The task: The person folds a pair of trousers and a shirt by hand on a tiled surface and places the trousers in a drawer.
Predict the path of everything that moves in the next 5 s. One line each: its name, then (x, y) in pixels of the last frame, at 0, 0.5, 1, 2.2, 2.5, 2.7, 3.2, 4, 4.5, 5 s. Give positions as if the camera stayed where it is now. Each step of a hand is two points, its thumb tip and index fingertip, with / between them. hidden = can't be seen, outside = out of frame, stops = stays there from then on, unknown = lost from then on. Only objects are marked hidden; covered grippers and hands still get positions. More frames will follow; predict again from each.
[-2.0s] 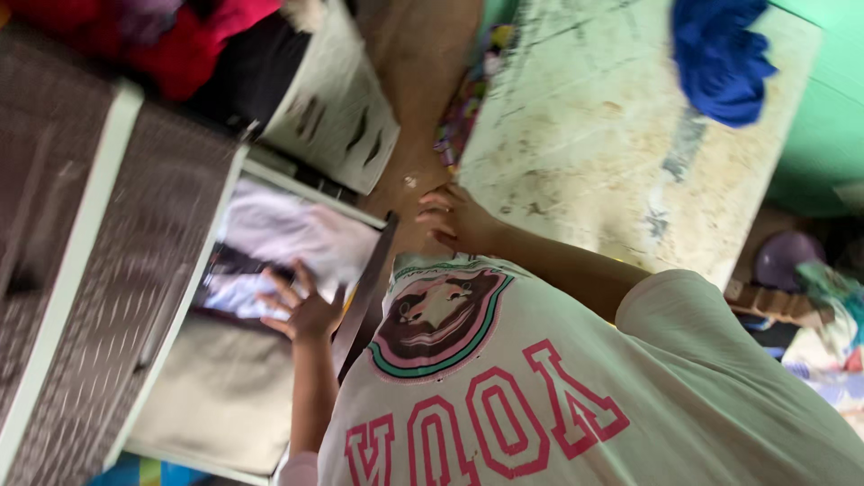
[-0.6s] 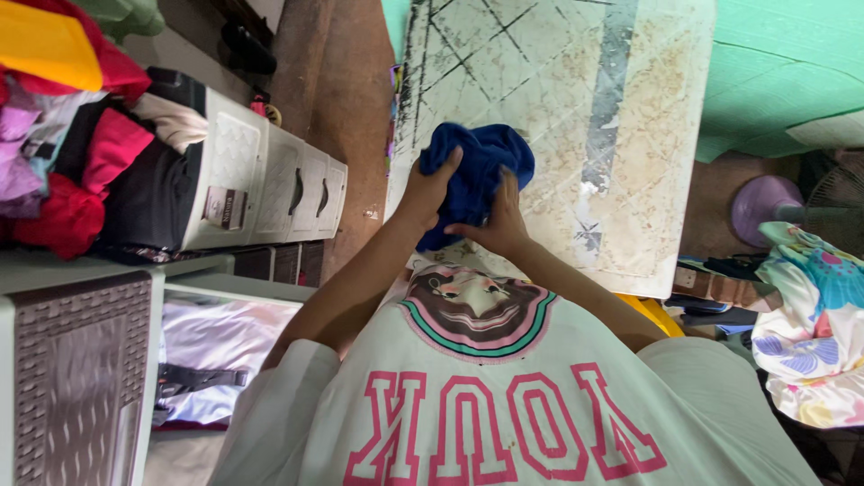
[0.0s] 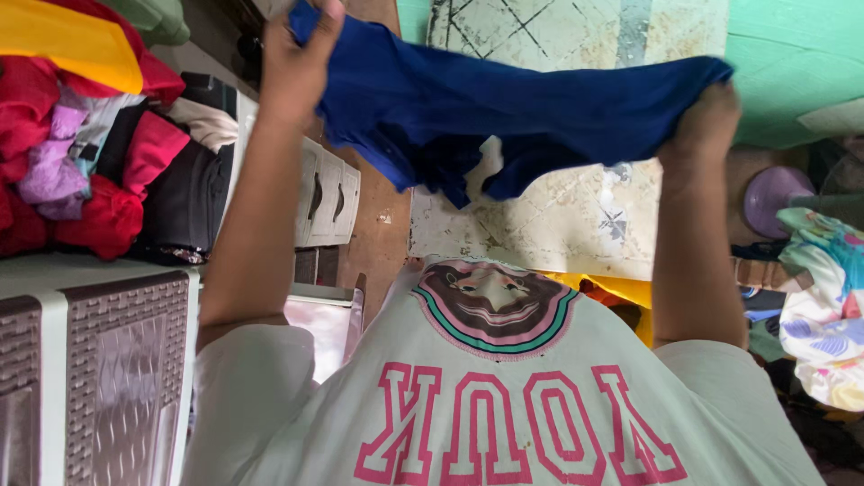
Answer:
blue T-shirt: (506, 115) (533, 135) (550, 100) (542, 146) (524, 122) (517, 96) (517, 117) (542, 124) (540, 138) (523, 123)
left hand: (342, 14)/(338, 28) (407, 69)/(408, 33) outside (368, 68)/(372, 31) (414, 32)/(393, 10) (425, 124)/(389, 73) (390, 195)/(369, 193) (339, 163)/(337, 168) (339, 174)/(333, 159) (358, 178)/(367, 176)
right hand: (707, 78)/(694, 66) (698, 152)/(691, 136) (715, 157)/(713, 163) (783, 111)/(791, 107) (697, 51)/(720, 25) (620, 120)/(664, 104) (592, 188)/(616, 186) (695, 211)/(704, 213) (642, 238)/(646, 245) (648, 221)/(659, 232)

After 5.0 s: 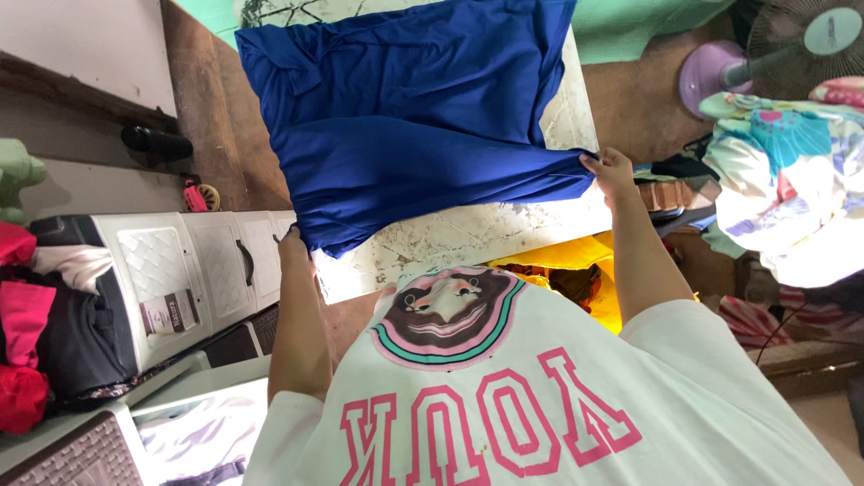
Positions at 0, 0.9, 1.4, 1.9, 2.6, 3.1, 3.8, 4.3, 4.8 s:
blue T-shirt: (412, 119) (399, 110) (383, 56) (340, 4) (377, 167) (385, 170) (336, 167) (342, 167) (381, 147)
left hand: (295, 224)/(303, 219) (261, 222)/(263, 220) (94, 22)/(105, 27) outside (293, 314)/(280, 313) (341, 240)/(316, 209) (413, 164)/(391, 164) (442, 193)/(432, 195) (375, 190)/(365, 175)
right hand: (580, 155)/(594, 161) (564, 147)/(571, 153) outside (720, 7)/(743, 12) (551, 258)/(552, 247) (474, 132)/(495, 117) (412, 195)/(414, 181) (444, 149)/(422, 162) (513, 64)/(511, 53)

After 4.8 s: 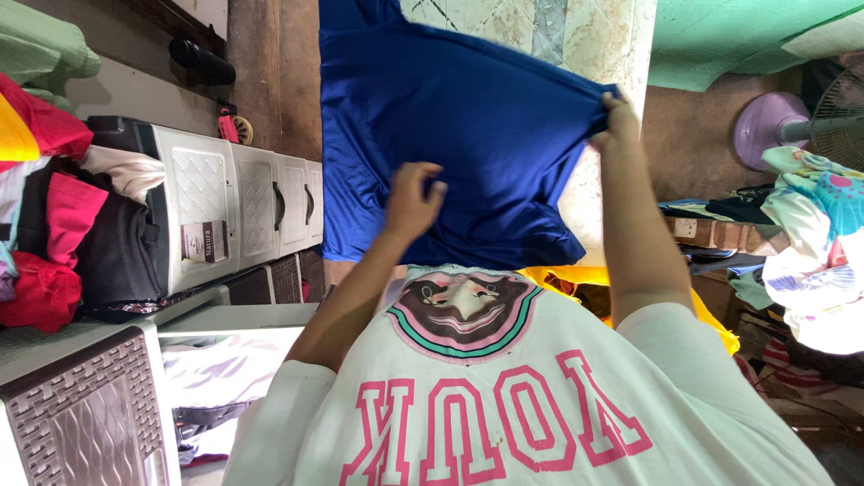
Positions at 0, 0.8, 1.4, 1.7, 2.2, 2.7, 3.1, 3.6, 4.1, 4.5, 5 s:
blue T-shirt: (452, 142) (485, 134) (475, 131) (478, 144) (480, 156) (478, 156) (474, 156) (473, 123) (478, 122) (473, 117) (469, 120)
left hand: (442, 187)/(437, 170) (473, 195)/(466, 142) (473, 193)/(467, 143) (452, 214)/(439, 169) (374, 272)/(378, 257) (350, 257)/(349, 256) (342, 278)/(343, 261) (314, 126)/(306, 139) (306, 164)/(299, 164) (292, 151)/(293, 155) (288, 161)/(291, 159)
right hand: (603, 91)/(604, 80) (668, 32)/(698, 3) (610, 217)/(630, 207) (679, 214)/(677, 213) (656, 256)/(649, 249) (641, 281)/(651, 274) (655, 251)/(662, 231) (640, 143)/(647, 147) (648, 176)/(656, 174) (664, 156)/(669, 154) (660, 155)/(669, 158)

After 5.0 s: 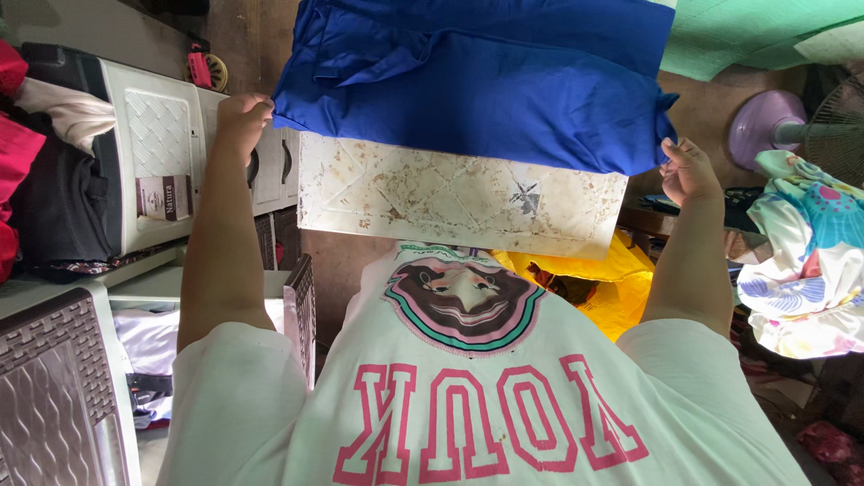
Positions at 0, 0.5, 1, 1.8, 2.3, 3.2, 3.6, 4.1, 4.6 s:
blue T-shirt: (473, 78) (473, 81) (467, 80) (474, 102) (478, 115) (476, 119) (480, 118) (474, 116) (481, 111)
left hand: (270, 102)/(273, 101) (269, 102)/(268, 102) (257, 107)/(257, 91) (281, 164)/(282, 153) (274, 192)/(287, 184) (290, 178)/(287, 162) (358, 178)/(337, 146) (354, 149)/(325, 123) (344, 124)/(320, 110)
right hand: (665, 138)/(673, 142) (667, 141)/(661, 142) (664, 137)/(659, 139) (671, 157)/(674, 151) (671, 186)/(675, 182) (668, 182)/(674, 188) (644, 166)/(650, 168) (642, 169)/(650, 171) (402, 153)/(401, 133)

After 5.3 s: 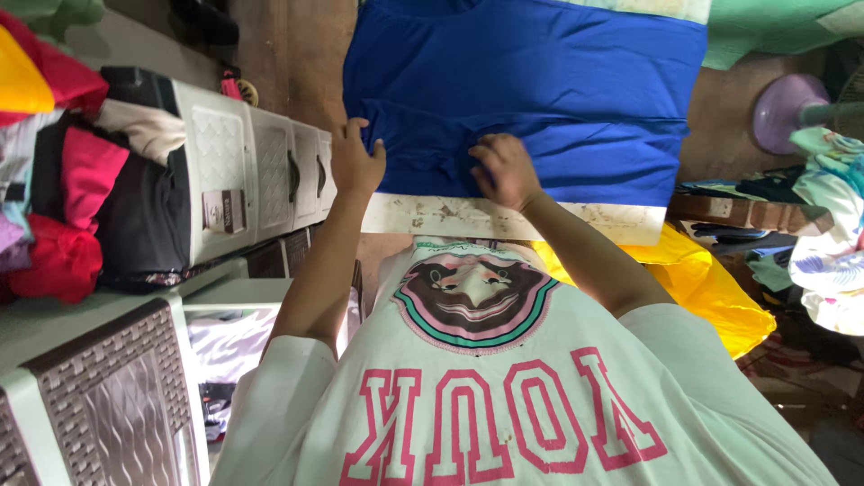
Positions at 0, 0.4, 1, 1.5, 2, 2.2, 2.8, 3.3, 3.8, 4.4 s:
blue T-shirt: (516, 103) (504, 101) (515, 106) (514, 105) (525, 105) (519, 105) (513, 109) (508, 110) (506, 135) (505, 155)
left hand: (382, 141)/(370, 125) (454, 138)/(449, 112) (483, 146)/(475, 115) (510, 176)/(519, 136) (498, 201)/(523, 172) (496, 204)/(522, 179) (398, 1)/outside outside (354, 30)/(336, 20) (358, 152)/(343, 153)
right hand: (484, 169)/(479, 152) (659, 137)/(666, 125) (690, 156)/(698, 149) (680, 179)/(695, 191) (697, 200)/(694, 188) (689, 191)/(691, 183) (675, 42)/(686, 12) (676, 49)/(696, 45) (717, 107)/(735, 108) (709, 155)/(721, 138)

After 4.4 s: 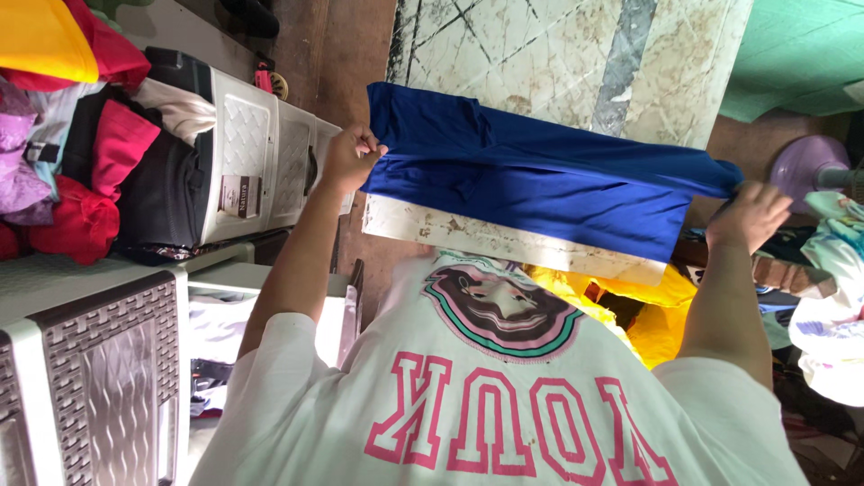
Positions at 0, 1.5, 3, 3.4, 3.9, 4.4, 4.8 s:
blue T-shirt: (529, 173) (550, 181) (541, 189) (551, 188) (504, 177) (514, 171) (549, 173)
left hand: (388, 148)/(374, 147) (522, 194)/(524, 183) (571, 222)/(592, 186) (578, 227)/(584, 198) (564, 191)/(558, 169) (554, 208)/(547, 161) (546, 202)/(550, 186)
right hand: (733, 203)/(747, 188) (694, 219)/(697, 201) (718, 222)/(682, 224) (726, 232)/(713, 208) (605, 188)/(624, 172) (645, 186)/(653, 188) (674, 166)/(692, 150)

